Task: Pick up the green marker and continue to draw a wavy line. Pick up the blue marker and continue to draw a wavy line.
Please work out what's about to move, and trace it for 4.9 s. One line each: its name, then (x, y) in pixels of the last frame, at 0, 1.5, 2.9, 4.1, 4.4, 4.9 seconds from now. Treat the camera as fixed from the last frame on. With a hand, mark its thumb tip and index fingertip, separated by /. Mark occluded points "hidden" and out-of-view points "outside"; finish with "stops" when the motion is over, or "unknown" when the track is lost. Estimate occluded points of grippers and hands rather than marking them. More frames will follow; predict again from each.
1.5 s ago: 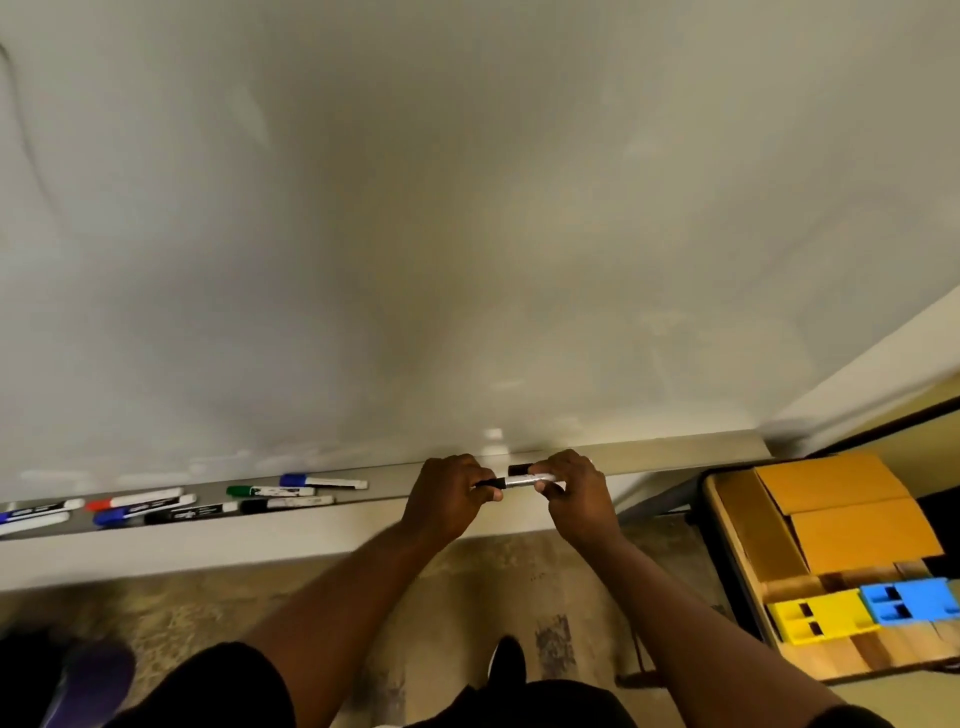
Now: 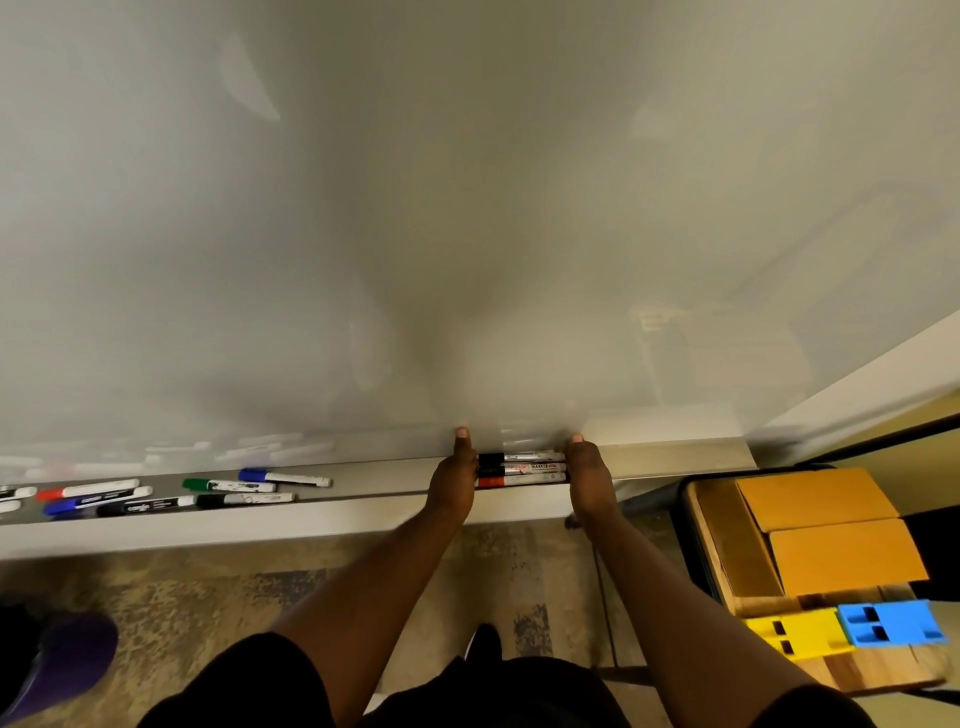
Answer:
black marker: (245, 498) (245, 498) (229, 502) outside (74, 694) outside
left hand: (466, 429)/(490, 459) (325, 514)/(326, 471) (164, 517)/(181, 489) outside outside/(4, 718) outside
right hand: (575, 433)/(556, 451) (367, 512)/(407, 468) (256, 516)/(244, 500) outside outside outside

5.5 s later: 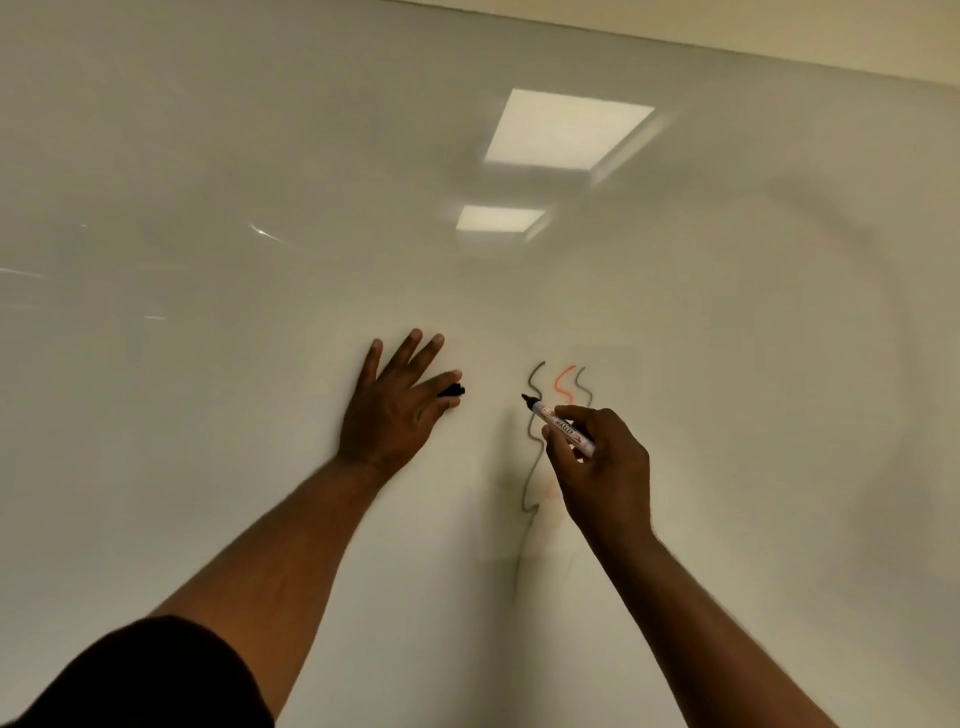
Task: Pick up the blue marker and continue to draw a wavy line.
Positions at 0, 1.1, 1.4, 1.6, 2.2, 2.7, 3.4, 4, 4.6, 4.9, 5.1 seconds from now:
black marker: (559, 426) (536, 505) (532, 575) (523, 665) outside outside outside outside outside outside outside
left hand: (450, 397)/(452, 373) (453, 396)/(450, 369) (455, 411)/(448, 383) (450, 441)/(445, 413) outside outside outside outside outside outside outside
right hand: (553, 431)/(557, 416) (534, 519)/(536, 494) (532, 598)/(534, 572) (523, 686)/(517, 659) outside outside outside outside outside outside outside

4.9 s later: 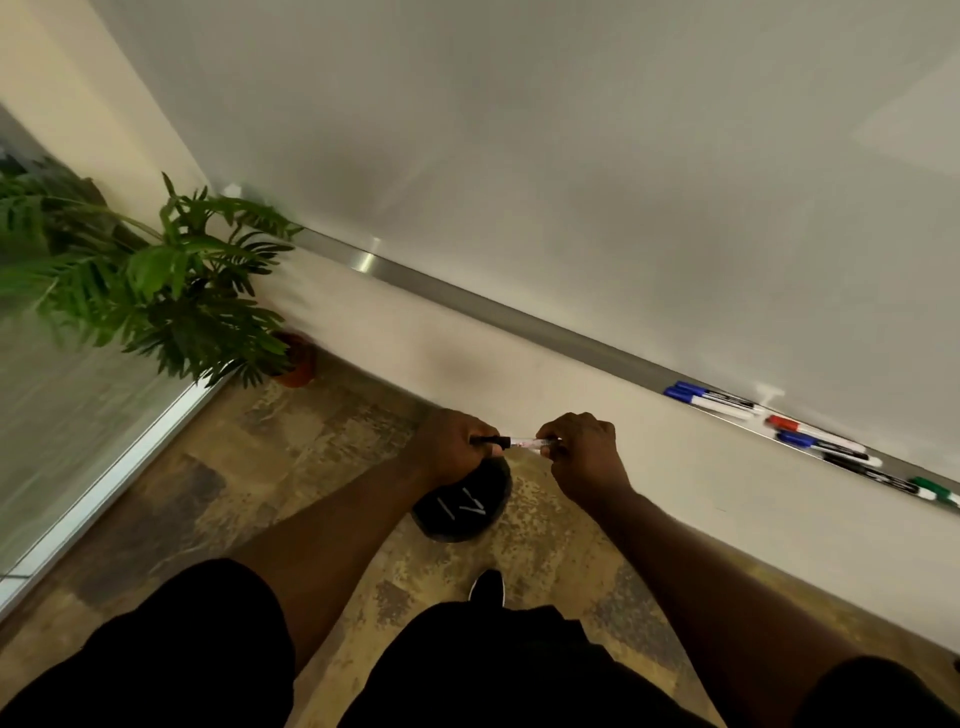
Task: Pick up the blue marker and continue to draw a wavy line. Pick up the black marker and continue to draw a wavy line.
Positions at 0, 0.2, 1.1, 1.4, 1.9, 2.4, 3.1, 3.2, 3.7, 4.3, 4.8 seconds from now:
black marker: (519, 443) (490, 436) (462, 454) hidden hidden hidden hidden hidden hidden hidden hidden
green marker: (938, 491) (938, 491) (938, 491) (938, 491) (938, 491) (938, 491) (953, 509) (938, 509) (927, 508) outside outside
left hand: (496, 450)/(500, 444) (470, 444)/(473, 436) (469, 423)/(454, 393) (530, 435)/(514, 397) (756, 543)/(719, 478) outside/(939, 516) outside outside outside/(952, 474) outside outside
right hand: (555, 452)/(539, 444) (524, 440)/(509, 433) (522, 431)/(528, 400) (574, 448)/(586, 412) (774, 539)/(792, 490) outside outside outside outside outside outside

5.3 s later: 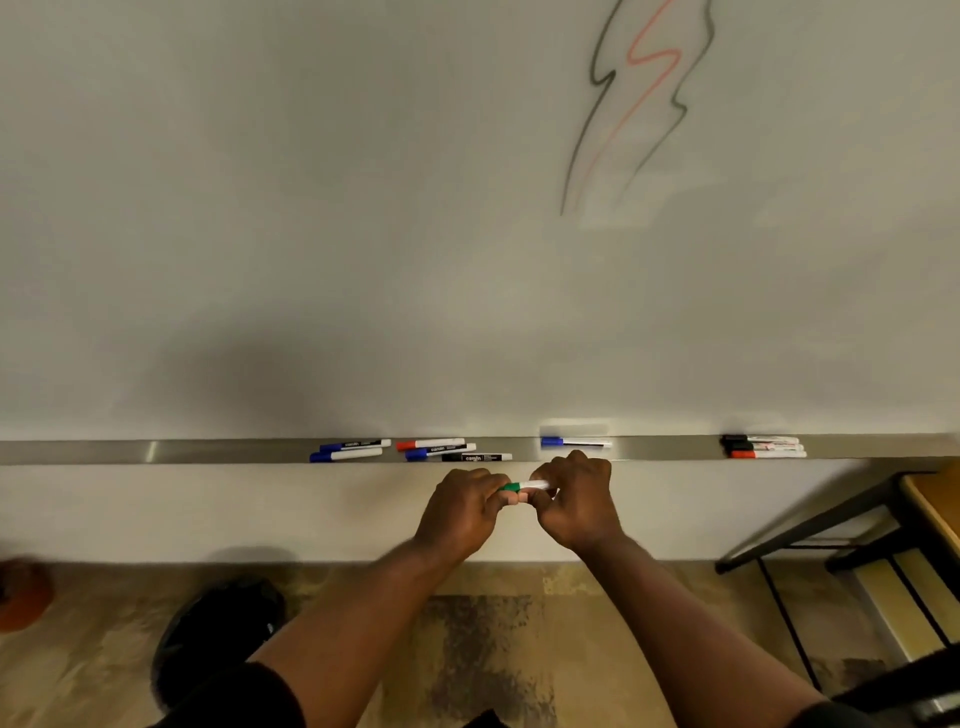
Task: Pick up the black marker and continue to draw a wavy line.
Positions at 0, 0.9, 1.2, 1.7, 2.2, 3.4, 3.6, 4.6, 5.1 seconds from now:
green marker: (530, 485) (552, 305) (620, 124) outside outside (566, 305) (569, 326) (516, 446) (496, 479)
left hand: (504, 489)/(506, 478) (433, 269)/(430, 251) outside outside outside (481, 157)/(484, 139) (483, 264)/(481, 254) (486, 459)/(488, 442) (476, 498)/(472, 475)
right hand: (518, 487)/(528, 492) (539, 319)/(539, 306) (613, 88)/(614, 61) outside outside (560, 296)/(554, 281) (566, 327)/(557, 309) (545, 470)/(536, 456) (530, 497)/(520, 488)

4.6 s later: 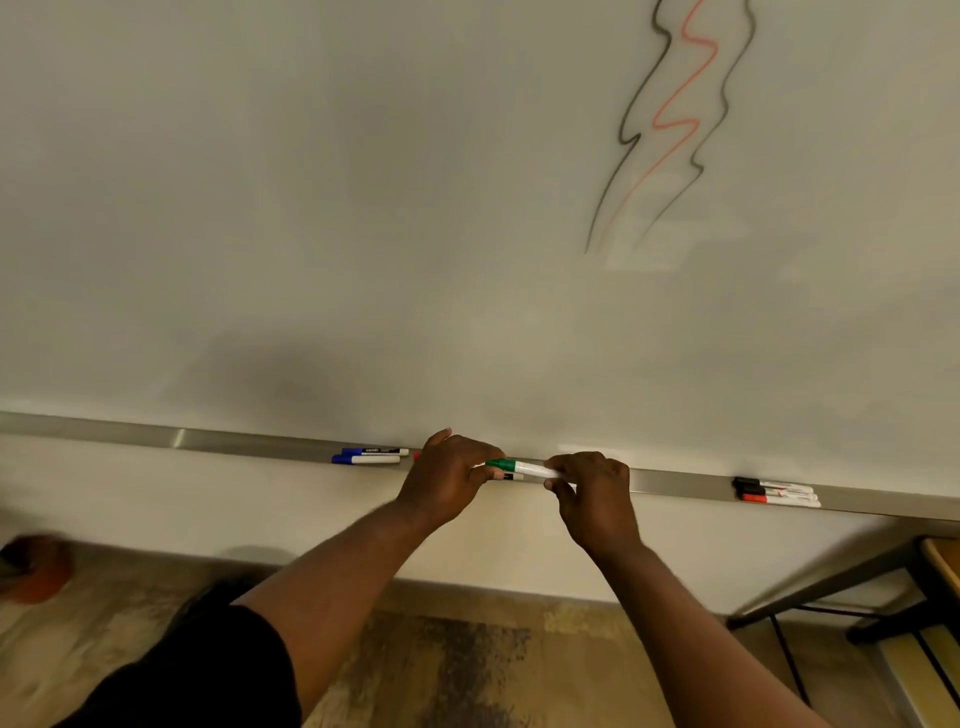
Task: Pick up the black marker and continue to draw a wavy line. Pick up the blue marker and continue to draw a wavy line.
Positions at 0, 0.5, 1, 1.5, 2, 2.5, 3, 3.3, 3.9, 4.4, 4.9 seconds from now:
green marker: (528, 470) (510, 501) (438, 521) (255, 545) (129, 551) (183, 609) (214, 642) (228, 658) stops
left hand: (500, 469)/(504, 454) (487, 507)/(485, 486) (411, 529)/(410, 510) (226, 553)/(235, 546) (97, 559)/(105, 546) (104, 547)/(108, 521) (210, 534)/(212, 499) (307, 544)/(304, 503) (488, 527)/(477, 477) (554, 493)/(550, 456) (572, 482)/(565, 455)
right hand: (554, 487)/(547, 472) (538, 513)/(529, 503) (462, 527)/(456, 512) (281, 541)/(277, 534) (150, 540)/(152, 527) (170, 531)/(185, 504) (236, 536)/(261, 495) (327, 540)/(352, 494) (492, 513)/(520, 472) (570, 482)/(591, 464) (609, 483)/(599, 467)

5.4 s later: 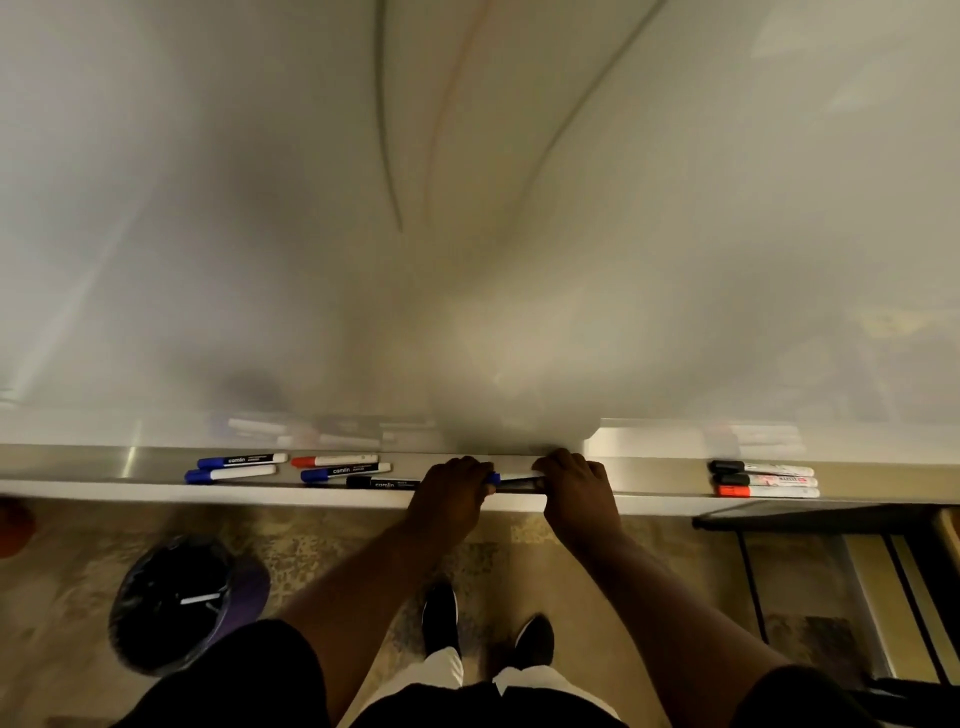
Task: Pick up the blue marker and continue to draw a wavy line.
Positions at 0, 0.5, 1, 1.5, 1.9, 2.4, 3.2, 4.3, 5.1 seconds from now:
blue marker: (519, 483) (521, 498) (432, 549) (360, 605) (398, 592) (374, 376) hidden hidden (433, 294)
left hand: (489, 484)/(492, 464) (503, 509)/(506, 499) (389, 583)/(401, 568) (295, 655)/(312, 628) (280, 655)/(294, 620) outside unknown
right hand: (554, 496)/(539, 477) (515, 516)/(523, 498) (392, 594)/(415, 557) (317, 654)/(329, 649) (311, 672)/(355, 659) (255, 551)/(221, 569) unknown

